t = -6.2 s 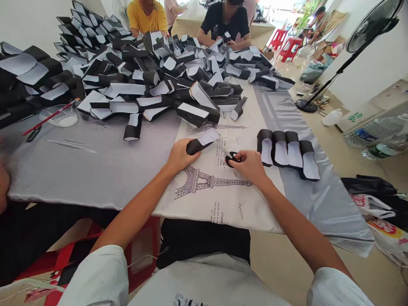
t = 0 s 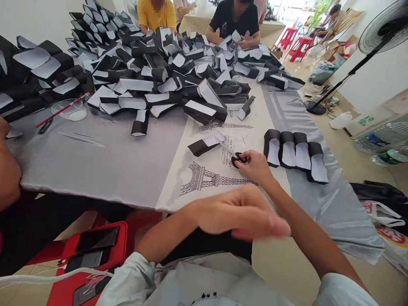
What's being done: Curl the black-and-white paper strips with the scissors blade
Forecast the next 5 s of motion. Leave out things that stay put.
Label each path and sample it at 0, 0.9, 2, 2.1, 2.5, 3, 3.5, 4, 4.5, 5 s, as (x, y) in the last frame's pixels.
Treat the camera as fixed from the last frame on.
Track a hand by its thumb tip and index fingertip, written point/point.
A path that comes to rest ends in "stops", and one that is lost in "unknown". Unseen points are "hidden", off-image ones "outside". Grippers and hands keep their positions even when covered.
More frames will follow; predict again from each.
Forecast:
black-handled scissors: (232, 154) (232, 149) (222, 140) (221, 140) (180, 119) (183, 121) (193, 140) (193, 138) (194, 141) (190, 139)
black-and-white paper slipper: (206, 144) (206, 144) (206, 144) (206, 144) (205, 144) (219, 138) (228, 136) (228, 139) (229, 141) (230, 142)
left hand: (281, 225)/(231, 218) (238, 159)/(233, 159) (230, 155)/(227, 153) (228, 155)/(225, 151) (189, 133)/(186, 134) (190, 135)/(184, 137) (194, 144)/(185, 147) (193, 144)/(179, 147) (195, 148)/(189, 145) (191, 144)/(187, 145)
right hand: (235, 161)/(239, 161) (231, 157)/(238, 163) (227, 161)/(226, 157) (230, 159)/(226, 154) (206, 156)/(206, 141) (224, 154)/(222, 149) (235, 149)/(232, 136) (234, 151)/(236, 136) (234, 153)/(235, 141) (234, 153)/(235, 142)

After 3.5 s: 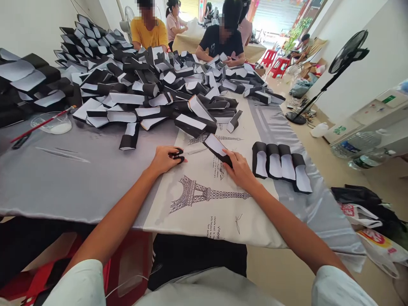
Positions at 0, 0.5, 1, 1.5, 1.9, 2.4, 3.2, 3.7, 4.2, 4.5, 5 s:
black-handled scissors: (184, 154) (185, 152) (186, 155) (182, 153) (192, 153) (218, 172) (191, 157) (192, 161) (193, 164) (196, 165) (197, 164)
black-and-white paper slipper: (218, 150) (219, 154) (220, 156) (220, 157) (217, 159) (215, 157) (221, 157) (221, 158) (222, 157) (221, 156) (220, 155)
left hand: (186, 158)/(177, 161) (185, 158)/(171, 162) (187, 162)/(181, 158) (183, 158)/(178, 159) (199, 159)/(191, 159) (212, 180)/(206, 181) (187, 164)/(180, 165) (189, 169)/(184, 167) (189, 170)/(181, 171) (192, 173)/(183, 171) (193, 171)/(183, 171)
right hand: (226, 162)/(222, 149) (225, 165)/(227, 150) (226, 167)/(226, 154) (225, 167)/(226, 156) (212, 175)/(217, 157) (205, 183)/(206, 165) (226, 167)/(225, 153) (225, 169)/(225, 154) (226, 168)/(226, 153) (225, 166)/(225, 152) (223, 166)/(223, 151)

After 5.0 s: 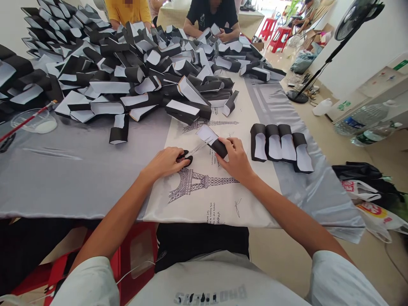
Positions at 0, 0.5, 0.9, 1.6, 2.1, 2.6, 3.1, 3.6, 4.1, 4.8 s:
black-and-white paper slipper: (213, 141) (213, 140) (214, 139) (214, 140) (216, 140) (218, 141) (218, 141) (220, 143) (224, 142) (226, 144)
right hand: (218, 153)/(217, 137) (219, 152)/(218, 136) (220, 151)/(219, 134) (220, 152)/(219, 135) (223, 151)/(221, 135) (225, 151)/(223, 135) (226, 151)/(223, 134) (230, 152)/(225, 136) (233, 151)/(232, 131) (234, 151)/(238, 129)

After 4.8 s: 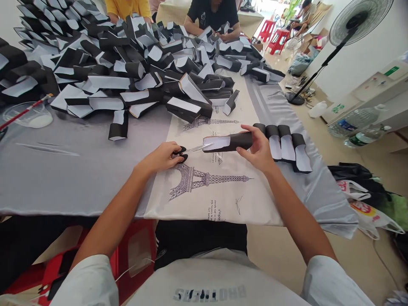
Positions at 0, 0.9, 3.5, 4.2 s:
black-handled scissors: (189, 150) (189, 153) (194, 161) (195, 161)
black-and-white paper slipper: (228, 142) (229, 143) (229, 153) (227, 157)
left hand: (183, 158)/(176, 160) (183, 159)/(173, 159) (184, 169)/(178, 168) (187, 170)/(182, 167)
right hand: (236, 148)/(240, 127) (238, 145)/(242, 126) (241, 145)/(236, 133) (239, 146)/(234, 137)

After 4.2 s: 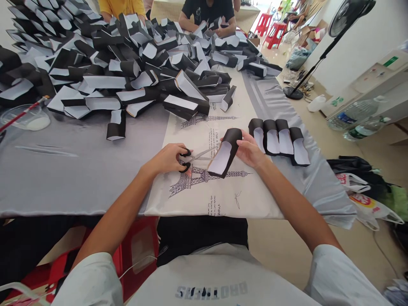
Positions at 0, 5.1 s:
black-and-white paper slipper: (225, 153) (223, 164)
right hand: (236, 141)/(231, 133) (233, 150)/(223, 143)

